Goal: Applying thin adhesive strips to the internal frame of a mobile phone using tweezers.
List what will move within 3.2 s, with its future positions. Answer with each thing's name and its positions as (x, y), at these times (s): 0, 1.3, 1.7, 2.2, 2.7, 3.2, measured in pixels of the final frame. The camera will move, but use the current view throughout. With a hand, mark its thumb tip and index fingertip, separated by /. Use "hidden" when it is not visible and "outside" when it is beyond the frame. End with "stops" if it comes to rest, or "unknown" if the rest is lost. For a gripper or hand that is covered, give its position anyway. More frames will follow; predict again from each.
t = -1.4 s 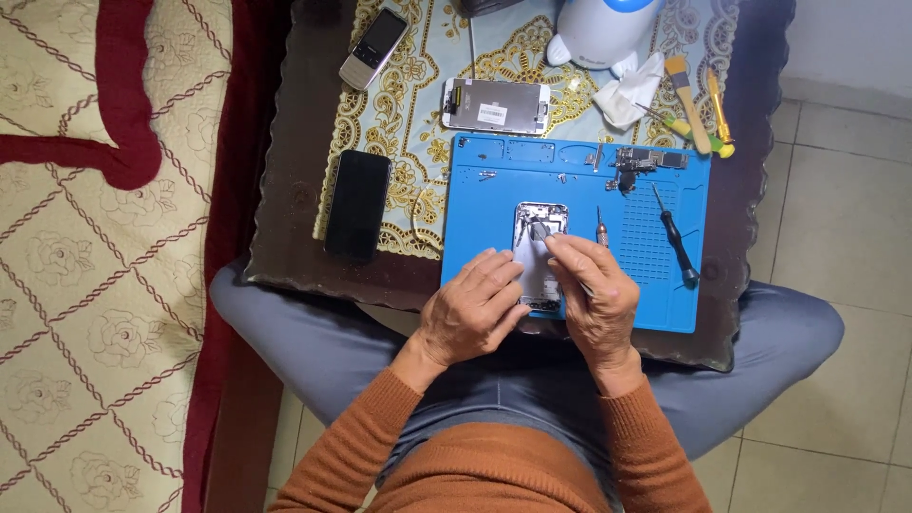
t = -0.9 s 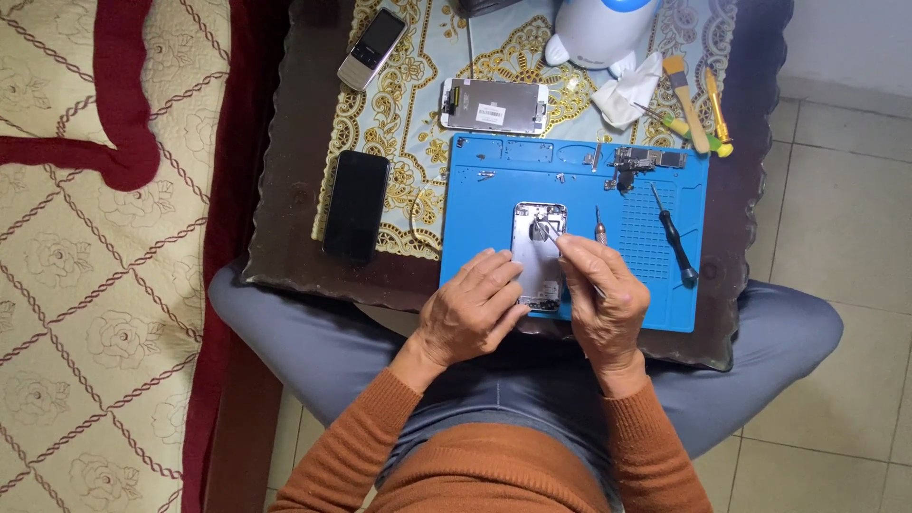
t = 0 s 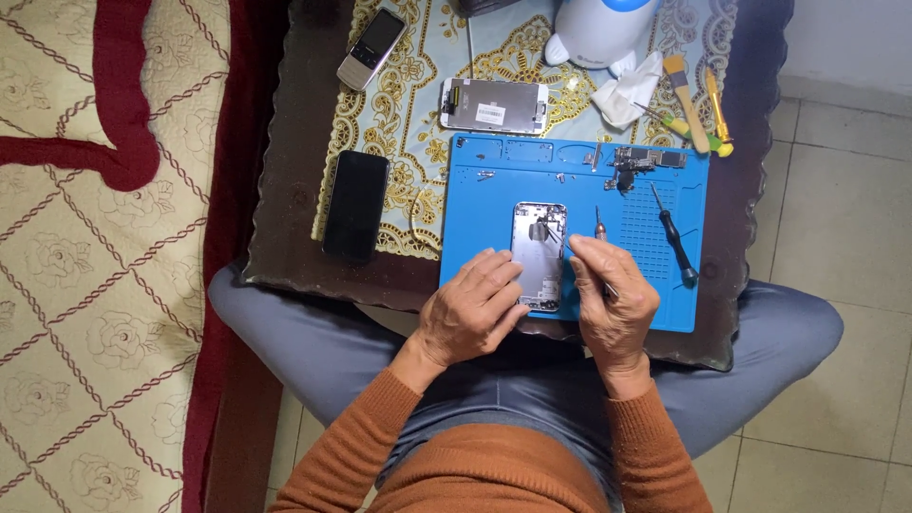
metal tweezers: (581, 262) (571, 247) (568, 244) (570, 257) (563, 256) (558, 252)
right hand: (573, 257)/(571, 243) (558, 239)/(553, 229) (555, 235)/(549, 225) (555, 248)/(550, 238) (550, 243)/(545, 233) (549, 243)/(541, 233)

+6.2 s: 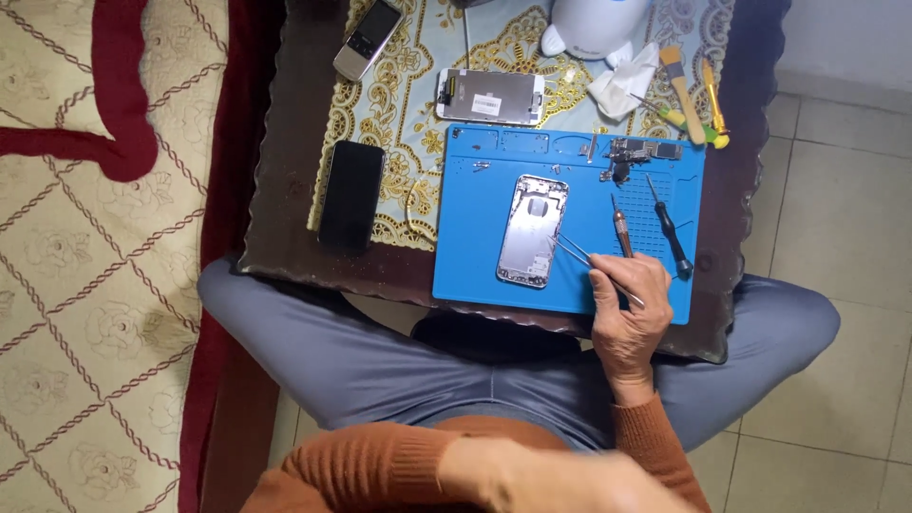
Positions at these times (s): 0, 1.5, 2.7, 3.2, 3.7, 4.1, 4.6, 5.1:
open silver phone housing: (532, 232) (512, 252) (512, 238) (512, 238) (513, 238) (515, 238) (526, 238) (528, 239)
metal tweezers: (598, 269) (603, 274) (591, 246) (595, 257) stops
left hand: outside (484, 286)/(473, 282) (452, 257)/(466, 251) (452, 257)/(466, 252) (451, 257)/(466, 253) (469, 260)/(477, 251) (533, 243)/(521, 235) (529, 228)/(527, 222)
right hand: (593, 271)/(593, 260) (594, 268)/(597, 257) (590, 246)/(596, 240) (588, 255)/(593, 247) (589, 257)/(595, 249) stops

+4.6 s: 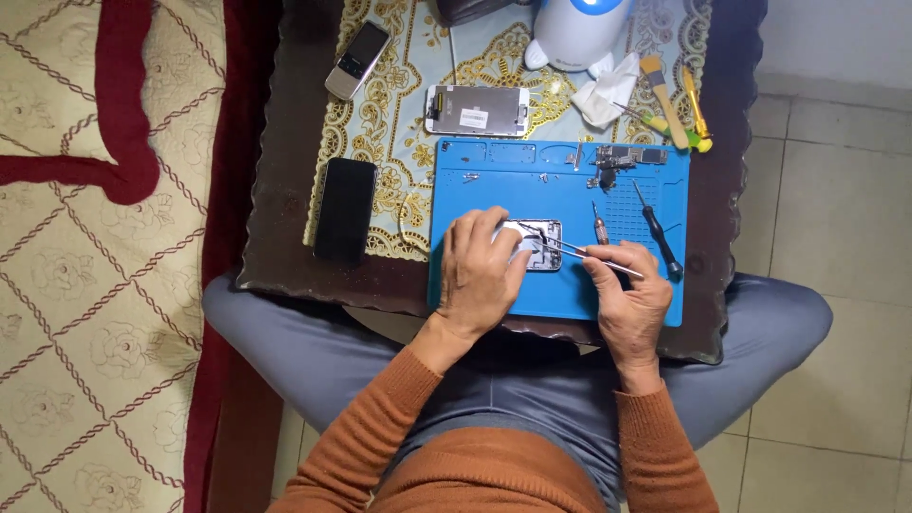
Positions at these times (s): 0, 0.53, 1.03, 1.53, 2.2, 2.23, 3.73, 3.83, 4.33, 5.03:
metal tweezers: (591, 258) (593, 261) (596, 259) (597, 261) (617, 262) (617, 262) (576, 256) (579, 258) (595, 272) (590, 272)
left hand: (526, 250)/(514, 242) (523, 235)/(520, 230) (522, 240)/(511, 242) (528, 244)/(514, 245) (526, 261)/(511, 258) (526, 261)/(512, 258) (489, 270)/(467, 217) (490, 274)/(467, 217) (479, 259)/(467, 214) (480, 268)/(468, 214)
right hand: (585, 258)/(592, 252) (587, 259)/(594, 253) (590, 258)/(597, 252) (592, 259)/(598, 254) (617, 255)/(622, 254) (616, 254)/(621, 254) (570, 254)/(573, 248) (570, 255)/(574, 249) (586, 267)/(586, 255) (598, 282)/(592, 256)

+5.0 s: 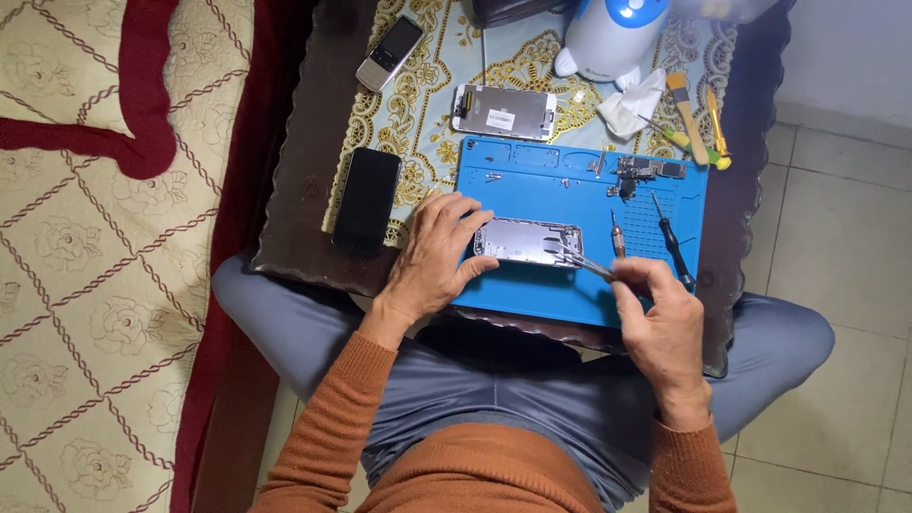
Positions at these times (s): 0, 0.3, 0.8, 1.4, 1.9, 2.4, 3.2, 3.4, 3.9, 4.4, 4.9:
metal tweezers: (610, 275) (598, 246) (606, 243) (603, 241) (594, 235) (561, 235) (553, 233) (549, 230) (610, 282) (637, 318) (627, 316)
left hand: (501, 264)/(491, 211) (502, 263)/(491, 211) (502, 261)/(492, 211) (502, 261)/(493, 211) (501, 259)/(496, 214) (502, 259)/(495, 215) (501, 268)/(490, 214) (499, 271)/(488, 213) (497, 271)/(486, 213) (490, 271)/(476, 232) (477, 273)/(483, 261)
right hand: (616, 285)/(613, 260) (604, 255)/(596, 244) (605, 240)/(598, 235) (604, 241)/(596, 236) (596, 237)/(591, 237) (566, 232)/(562, 233) (558, 230)/(554, 232) (553, 230)/(549, 229) (610, 286)/(606, 270) (621, 316)/(621, 307) (609, 311)/(611, 308)

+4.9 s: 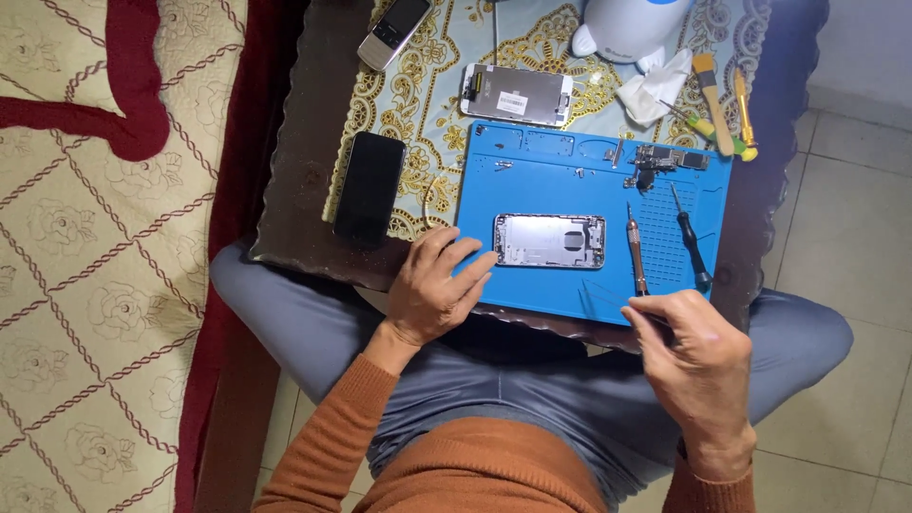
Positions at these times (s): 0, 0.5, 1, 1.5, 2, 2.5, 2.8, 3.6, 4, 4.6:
metal tweezers: (644, 316) (612, 319) (610, 301) (608, 308) (554, 266) (542, 253) stops
right hand: (625, 310)/(628, 307) (585, 325)/(590, 311) (589, 301)/(591, 292) (586, 306)/(588, 287) (535, 262)/(534, 246) (525, 249)/(521, 232) stops

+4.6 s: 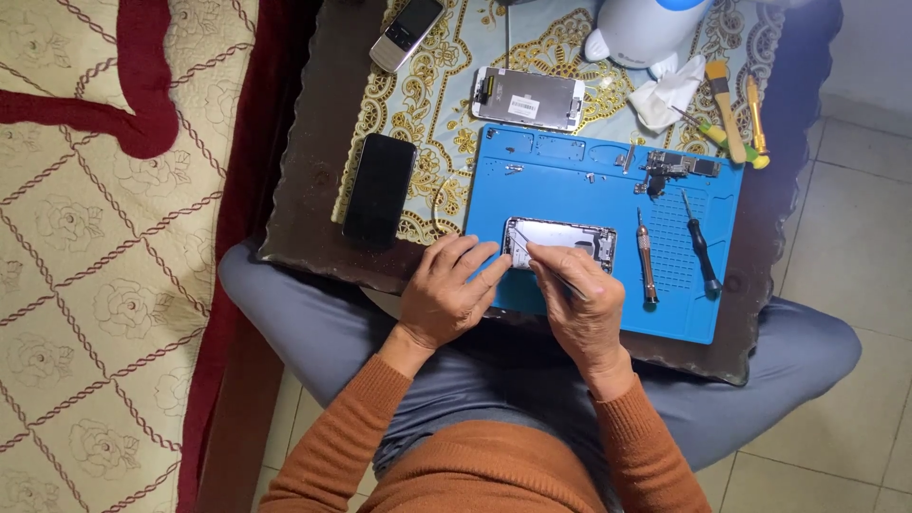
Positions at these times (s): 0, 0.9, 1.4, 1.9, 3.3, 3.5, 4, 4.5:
metal tweezers: (551, 266) (706, 301) (688, 296) (680, 288) (683, 300) (691, 303) (633, 307) (604, 303)
left hand: (498, 270)/(510, 254) (498, 272)/(509, 258) (501, 274)/(511, 256) (500, 271)/(511, 253) (507, 271)/(506, 258) (507, 271)/(503, 263) (514, 274)/(495, 271) (513, 278)/(496, 274)
right hand: (534, 257)/(525, 245) (689, 300)/(686, 278) (668, 304)/(669, 284) (650, 296)/(661, 278) (674, 300)/(674, 297) (680, 298)/(683, 296) (615, 298)/(610, 290) (598, 306)/(592, 294)

